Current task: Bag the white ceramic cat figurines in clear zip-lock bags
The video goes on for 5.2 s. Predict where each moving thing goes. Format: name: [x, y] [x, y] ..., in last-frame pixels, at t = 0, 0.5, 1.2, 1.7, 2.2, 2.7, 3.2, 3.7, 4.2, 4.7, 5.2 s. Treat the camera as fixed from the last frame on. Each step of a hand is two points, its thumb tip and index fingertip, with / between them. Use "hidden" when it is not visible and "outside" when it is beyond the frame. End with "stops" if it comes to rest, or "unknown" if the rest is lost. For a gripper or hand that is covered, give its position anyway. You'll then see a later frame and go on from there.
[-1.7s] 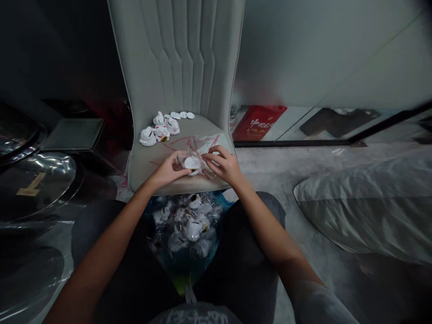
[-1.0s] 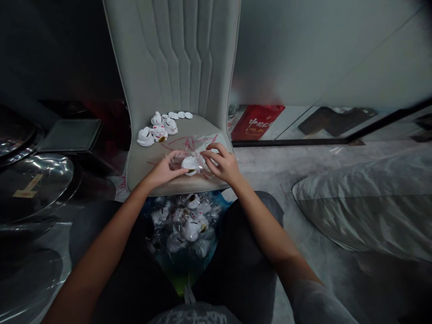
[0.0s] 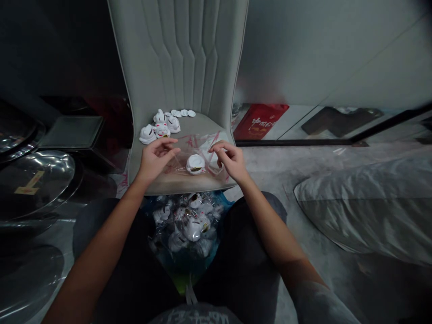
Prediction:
left hand: [180, 150]/[177, 142] [172, 145]/[170, 141] [185, 156]/[172, 130] [184, 157]/[179, 148] [185, 157]/[180, 150] [178, 150]/[174, 148] [178, 150]/[176, 147] [177, 152]/[177, 147] [177, 152]/[176, 147] [176, 153]/[177, 154] [176, 154]/[178, 155]
right hand: [214, 147]/[209, 154] [212, 148]/[208, 142] [217, 147]/[209, 138] [219, 147]/[215, 135] [203, 155]/[204, 157] [214, 147]/[217, 145] [210, 151]/[204, 149] [209, 154]/[207, 147] [210, 152]/[208, 149] [210, 153]/[208, 154] [208, 154]/[206, 153]

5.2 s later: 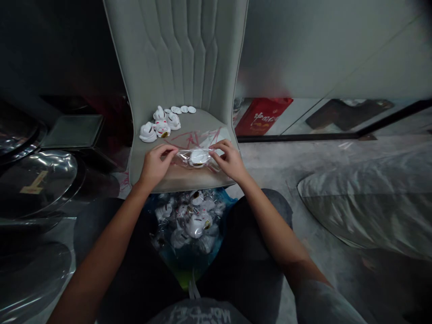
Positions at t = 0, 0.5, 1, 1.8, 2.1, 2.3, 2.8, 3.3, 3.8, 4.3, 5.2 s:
white ceramic cat figurine: [198, 158] [200, 160] [205, 162] [218, 181] [197, 215] [197, 215] [197, 215] hidden hidden hidden hidden
clear plastic bag: [196, 157] [196, 159] [202, 156] [213, 177] [196, 213] [196, 213] [196, 213] hidden hidden hidden hidden
white ceramic cat figurine: [174, 121] [174, 121] [174, 121] [174, 121] [174, 121] [174, 121] [174, 121] [174, 121] [174, 121] [175, 110] [209, 158]
clear plastic bag: hidden hidden hidden hidden hidden [209, 149] [202, 147] [187, 151] [174, 150] [171, 151] [181, 152]
left hand: [176, 151]/[179, 152] [175, 150]/[177, 150] [178, 150]/[175, 141] [176, 151]/[180, 149] [176, 153]/[177, 149] [175, 150]/[179, 150] [198, 160]/[197, 160] [177, 145]/[175, 143] [164, 146]/[161, 143] [167, 147]/[161, 140] [170, 151]/[171, 132]
right hand: [209, 151]/[207, 150] [210, 151]/[209, 152] [215, 147]/[216, 150] [226, 166]/[223, 168] [206, 167]/[205, 169] [207, 170]/[208, 164] [206, 159]/[204, 161] [195, 139]/[194, 143] [183, 121]/[178, 116] [171, 111]/[175, 104] [211, 147]/[205, 151]

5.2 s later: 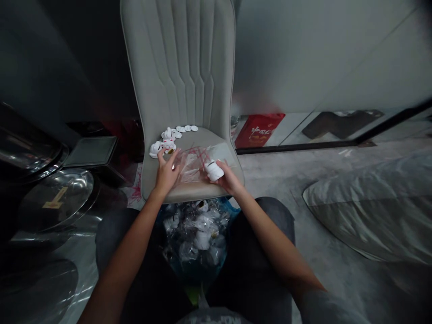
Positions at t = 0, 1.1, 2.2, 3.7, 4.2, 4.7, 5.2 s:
white ceramic cat figurine: [213, 170] [214, 169] [201, 179] [196, 174] [199, 171] [202, 168] [200, 166]
clear plastic bag: [188, 166] [192, 170] [198, 170] [195, 166] [198, 167] stops
left hand: [178, 165]/[179, 149] [193, 175]/[195, 174] [195, 172]/[197, 172] [192, 171]/[194, 168] [194, 173]/[196, 170] [196, 176]/[197, 172] [194, 176]/[192, 178]
right hand: [214, 160]/[209, 164] [216, 157]/[209, 161] [205, 188]/[197, 169] [198, 176]/[196, 170] [199, 177]/[195, 163] [203, 171]/[198, 161] [204, 169]/[199, 160]

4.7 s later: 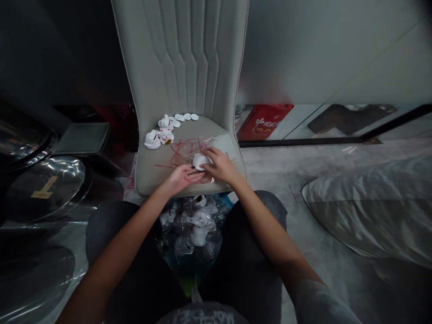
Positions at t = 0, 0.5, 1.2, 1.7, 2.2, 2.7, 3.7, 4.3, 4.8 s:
left hand: [193, 170]/[195, 166] [192, 169]/[189, 171] [192, 180]/[190, 182] [192, 178]/[191, 179] [187, 175]/[185, 176] [181, 178]/[180, 181] [182, 159]/[185, 159] [175, 151]/[170, 147] [177, 150]/[173, 150]
right hand: [201, 165]/[196, 153] [202, 162]/[197, 152] [190, 183]/[186, 181] [190, 182]/[187, 183] [210, 158]/[209, 161] [238, 134]/[235, 135] [211, 158]/[212, 158] [212, 152]/[214, 154] [211, 151]/[214, 155]

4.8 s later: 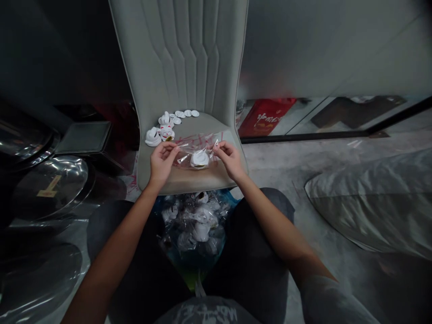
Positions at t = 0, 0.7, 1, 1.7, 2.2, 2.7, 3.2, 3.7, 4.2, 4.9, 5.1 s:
clear plastic bag: [197, 153] [199, 155] [198, 153] [197, 157] [199, 162] [197, 163] [196, 165] [196, 165] [195, 162] [193, 159] [191, 158]
left hand: [178, 147]/[174, 147] [179, 149]/[178, 147] [180, 152]/[181, 149] [181, 155]/[180, 151] [180, 156]/[182, 156] [177, 154]/[180, 159] [181, 153]/[181, 158] [186, 153]/[186, 158] [198, 165]/[195, 159] [193, 161]/[192, 157] [188, 157]/[188, 155]
right hand: [213, 147]/[215, 151] [214, 147]/[218, 146] [213, 149]/[212, 147] [213, 153]/[213, 147] [213, 154]/[212, 153] [212, 152]/[211, 155] [210, 153]/[211, 156] [208, 154]/[208, 159] [209, 150]/[207, 154] [201, 162]/[200, 158] [204, 162]/[203, 160]

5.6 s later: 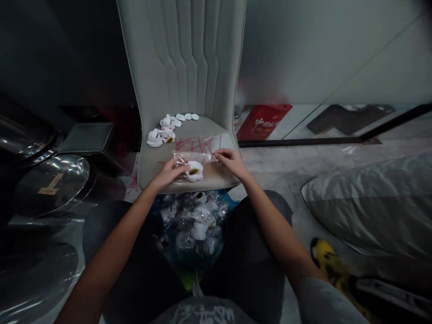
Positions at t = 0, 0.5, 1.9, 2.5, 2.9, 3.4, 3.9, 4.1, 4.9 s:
white ceramic cat figurine: [194, 171] [197, 198] [186, 201] stops
clear plastic bag: [194, 166] [197, 200] [187, 203] stops
white ceramic cat figurine: [167, 136] [167, 136] [167, 136] [167, 136] [167, 136] [167, 136] [165, 133] [174, 134] [216, 152]
clear plastic bag: [217, 147] [217, 147] [191, 151] [185, 152] [187, 150] [190, 154] [188, 163] [187, 160] [189, 158]
left hand: [192, 169]/[190, 161] [196, 203]/[201, 189] [186, 147]/[184, 145] [183, 146]/[176, 136] [182, 151]/[168, 131] [180, 154]/[186, 152] [186, 162]/[189, 163] [189, 162]/[192, 163] [193, 164]/[196, 163]
right hand: [212, 156]/[212, 156] [206, 160]/[209, 153] [201, 139]/[205, 139] [190, 144]/[190, 142] [195, 147]/[193, 149] [199, 148]/[198, 149] [164, 141]/[165, 128] [172, 142]/[174, 129] [214, 163]/[214, 147]

